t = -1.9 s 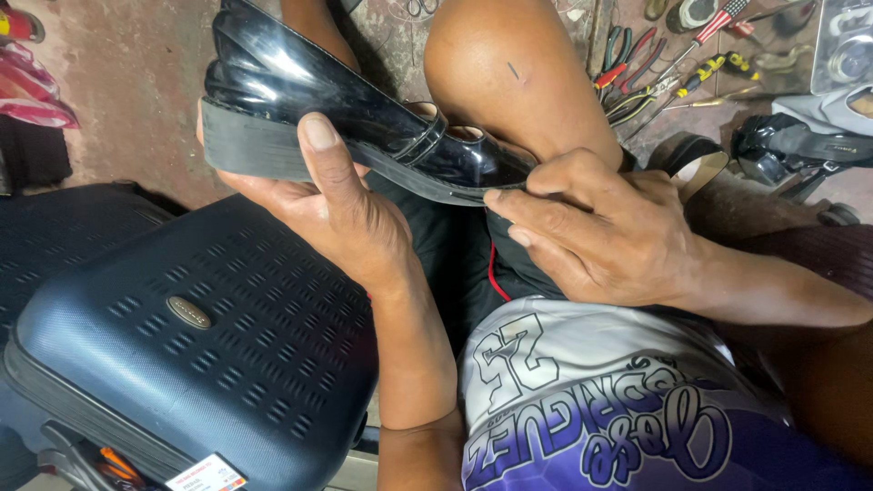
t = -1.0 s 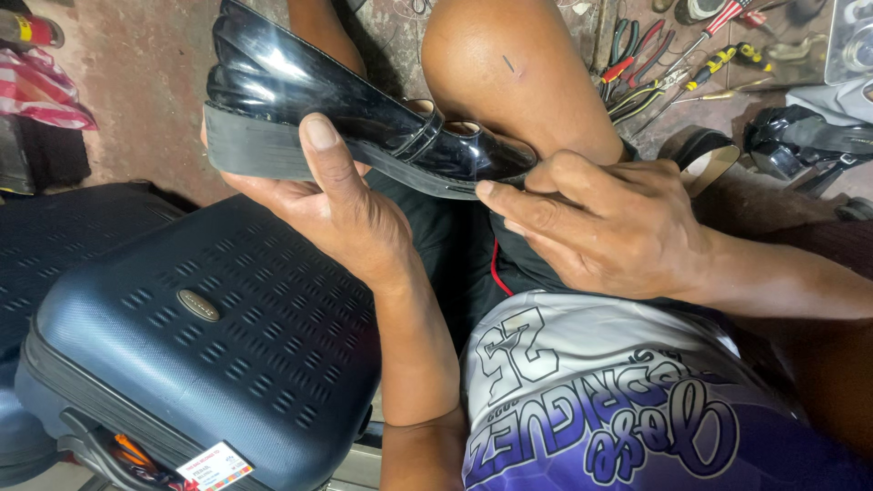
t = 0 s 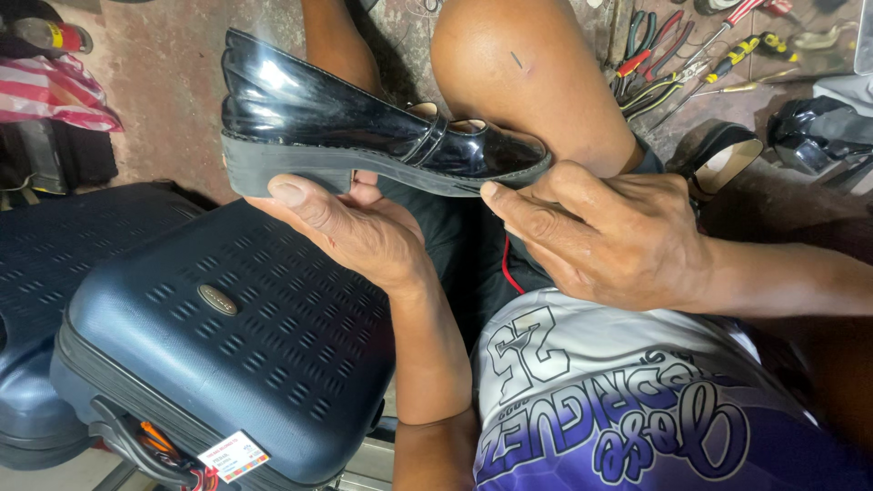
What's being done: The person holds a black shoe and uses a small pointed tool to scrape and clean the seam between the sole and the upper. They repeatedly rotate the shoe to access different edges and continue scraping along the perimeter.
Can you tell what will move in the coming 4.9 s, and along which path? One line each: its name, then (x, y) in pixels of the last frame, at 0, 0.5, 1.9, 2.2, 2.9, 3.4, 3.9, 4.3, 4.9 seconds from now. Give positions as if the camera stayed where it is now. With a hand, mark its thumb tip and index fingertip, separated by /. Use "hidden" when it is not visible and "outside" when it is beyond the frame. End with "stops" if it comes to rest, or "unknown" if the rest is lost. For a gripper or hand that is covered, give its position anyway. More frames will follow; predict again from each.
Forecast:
wooden-handled pointed tool: (525, 194) (524, 194) (526, 199) (528, 201) (521, 199) (512, 198) (510, 199) (506, 196) (494, 195)
left hand: (275, 196)/(256, 142) (280, 189)/(254, 135) (280, 199)/(245, 145) (284, 203)/(248, 145) (282, 201)/(242, 150) (285, 202)/(240, 151) (288, 205)/(249, 150) (288, 203)/(257, 149) (292, 205)/(263, 148)
right hand: (519, 217)/(492, 190) (514, 216)/(487, 188) (521, 219)/(488, 194) (523, 221)/(494, 196) (513, 215)/(482, 191) (503, 211)/(474, 186) (503, 211)/(477, 188) (502, 208)/(467, 185) (479, 210)/(453, 179)

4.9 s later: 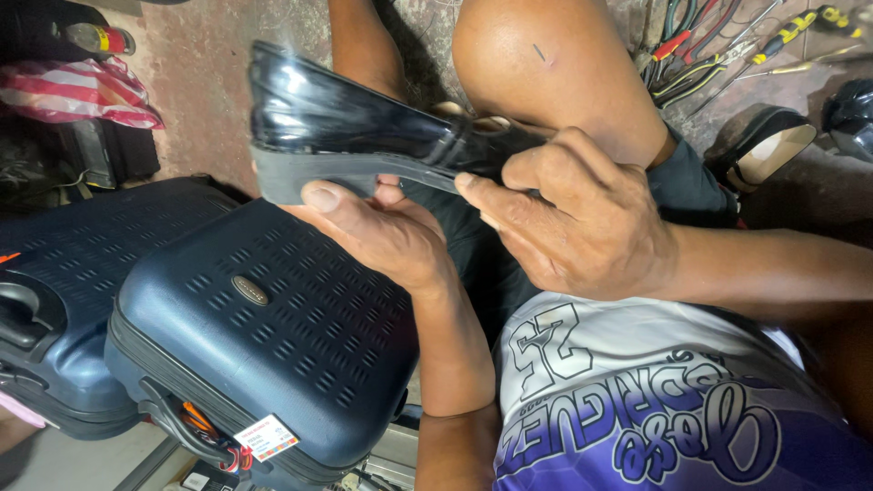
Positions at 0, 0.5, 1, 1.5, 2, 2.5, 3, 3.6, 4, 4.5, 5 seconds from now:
black patent strap shoe: (391, 134) (393, 138) (392, 138) (394, 135) (387, 133) (416, 128) (448, 83) (432, 102) (426, 117) (426, 116) (417, 118)
wooden-handled pointed tool: (507, 190) (526, 194) (509, 195) (505, 192) (485, 184) (585, 104) (616, 113) (583, 147) (575, 165) (585, 154) (575, 158)
left hand: (308, 200)/(281, 144) (300, 201)/(290, 146) (303, 204)/(290, 149) (310, 197)/(289, 146) (307, 196)/(286, 147) (303, 167)/(327, 102) (355, 137)/(364, 125) (414, 124)/(436, 159) (426, 151)/(428, 175) (348, 208)/(375, 217) (336, 118)/(304, 81)
right hand: (493, 204)/(466, 174) (517, 214)/(488, 183) (491, 207)/(463, 184) (484, 206)/(467, 175) (473, 208)/(452, 174) (568, 133)/(574, 87) (553, 149)/(598, 101) (528, 175)/(565, 121) (528, 196)/(562, 140) (535, 182)/(568, 128) (536, 190)/(564, 129)

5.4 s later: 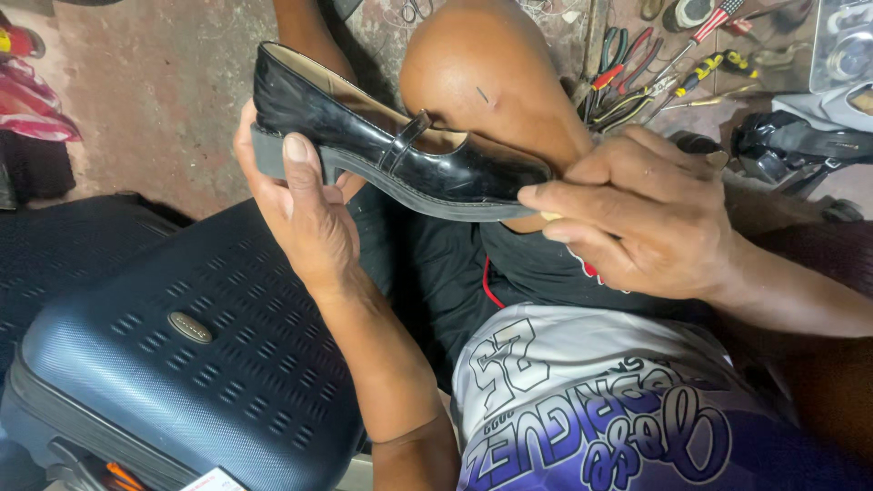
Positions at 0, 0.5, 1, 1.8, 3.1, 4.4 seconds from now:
left hand: (288, 141)/(261, 99) (290, 142)/(253, 109) (293, 154)/(251, 121) (294, 162)/(242, 124) (309, 167)/(250, 131) (319, 173)/(239, 135)
right hand: (544, 222)/(532, 186) (548, 224)/(524, 207) (551, 227)/(521, 207) (539, 226)/(510, 210) (555, 232)/(529, 214) (532, 224)/(505, 207)

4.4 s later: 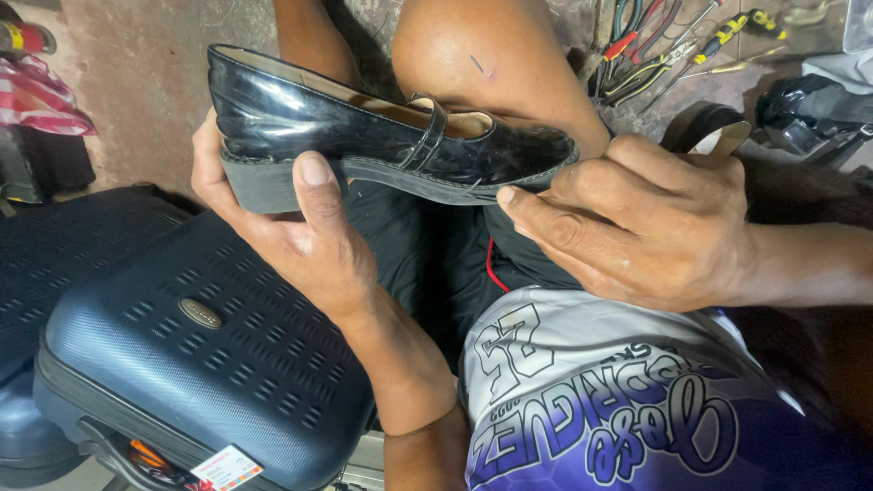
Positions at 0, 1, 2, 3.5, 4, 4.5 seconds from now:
black patent strap shoe: (379, 139) (397, 183) (437, 293) (436, 275) (440, 286) (441, 293)
wooden-handled pointed tool: (546, 199) (578, 128) (483, 239) (510, 279) (510, 292) (511, 300)
left hand: (308, 160)/(229, 122) (280, 259)/(289, 199) (372, 246)/(402, 187) (321, 258)/(380, 200) (329, 267)/(384, 211) (333, 280)/(387, 220)
right hand: (532, 208)/(502, 192) (541, 147)/(577, 117) (480, 251)/(464, 219) (508, 288)/(470, 272) (508, 299)/(470, 286) (511, 309)/(472, 294)

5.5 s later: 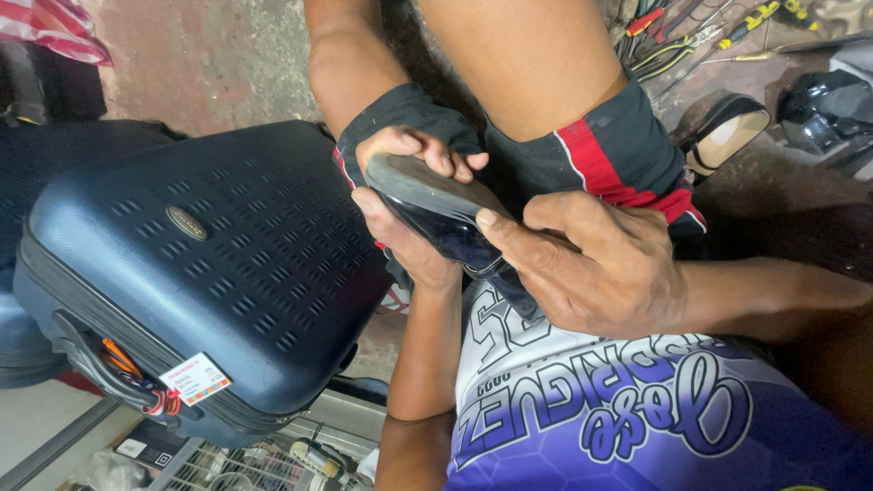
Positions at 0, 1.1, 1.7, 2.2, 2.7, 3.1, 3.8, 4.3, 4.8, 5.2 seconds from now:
black patent strap shoe: (450, 225) (438, 223) (440, 218) (452, 224) (439, 213) (449, 191) (440, 170) stops
wooden-handled pointed tool: (527, 230) (512, 231) (502, 222) (534, 215) (510, 211) (504, 190) (501, 176) stops
left hand: (346, 198)/(414, 152) (350, 214)/(406, 158) (369, 216)/(419, 153) (347, 187)/(413, 143) (351, 191)/(405, 142) (416, 182)/(427, 119) (447, 189)/(426, 115) (457, 190)/(429, 115) (472, 192)/(433, 120) (479, 197)/(437, 123)
right hand: (522, 241)/(491, 216) (508, 241)/(474, 216) (501, 238)/(464, 213) (523, 216)/(500, 176) (507, 231)/(472, 198) (500, 211)/(472, 176) (498, 191)/(468, 161) (496, 190)/(468, 156) (501, 190)/(469, 155) (502, 194)/(469, 157)

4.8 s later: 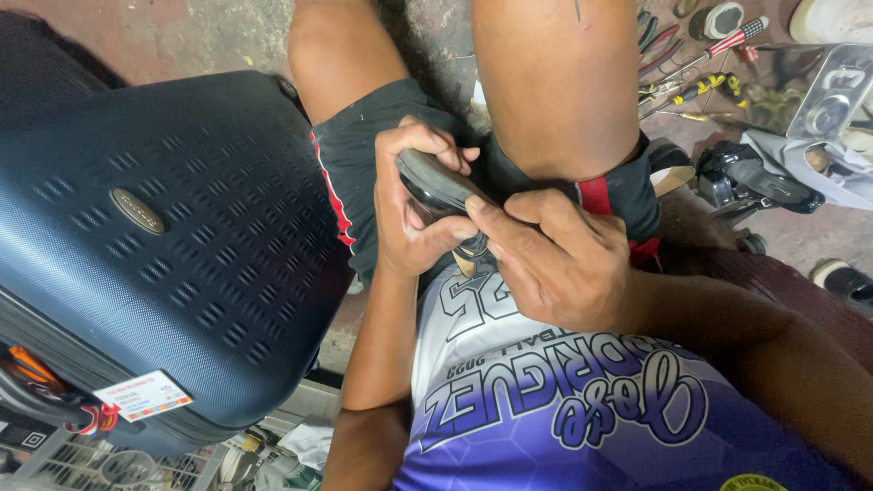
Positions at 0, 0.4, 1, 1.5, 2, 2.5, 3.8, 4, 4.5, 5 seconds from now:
black patent strap shoe: (443, 199) (445, 203) (453, 208) (469, 217) (453, 210) (477, 222) (484, 183) (463, 167) (457, 163) (458, 148)
wooden-handled pointed tool: (507, 218) (509, 221) (520, 232) (567, 252) (537, 240) (531, 226) (552, 184) (554, 183) (557, 177) (556, 175)
left hand: (477, 234)/(438, 145) (483, 238)/(442, 149) (503, 252)/(451, 154) (515, 245)/(460, 154) (497, 228)/(449, 148) (518, 232)/(479, 164) (521, 206)/(486, 140) (481, 217)/(405, 163) (393, 187)/(416, 163) (447, 202)/(455, 153)
right hand: (503, 232)/(482, 199) (504, 238)/(485, 204) (520, 244)/(497, 212) (552, 246)/(540, 214) (528, 254)/(509, 222) (531, 246)/(513, 211) (521, 205)/(524, 176) (526, 201)/(527, 174) (531, 188)/(533, 165) (524, 196)/(529, 166)

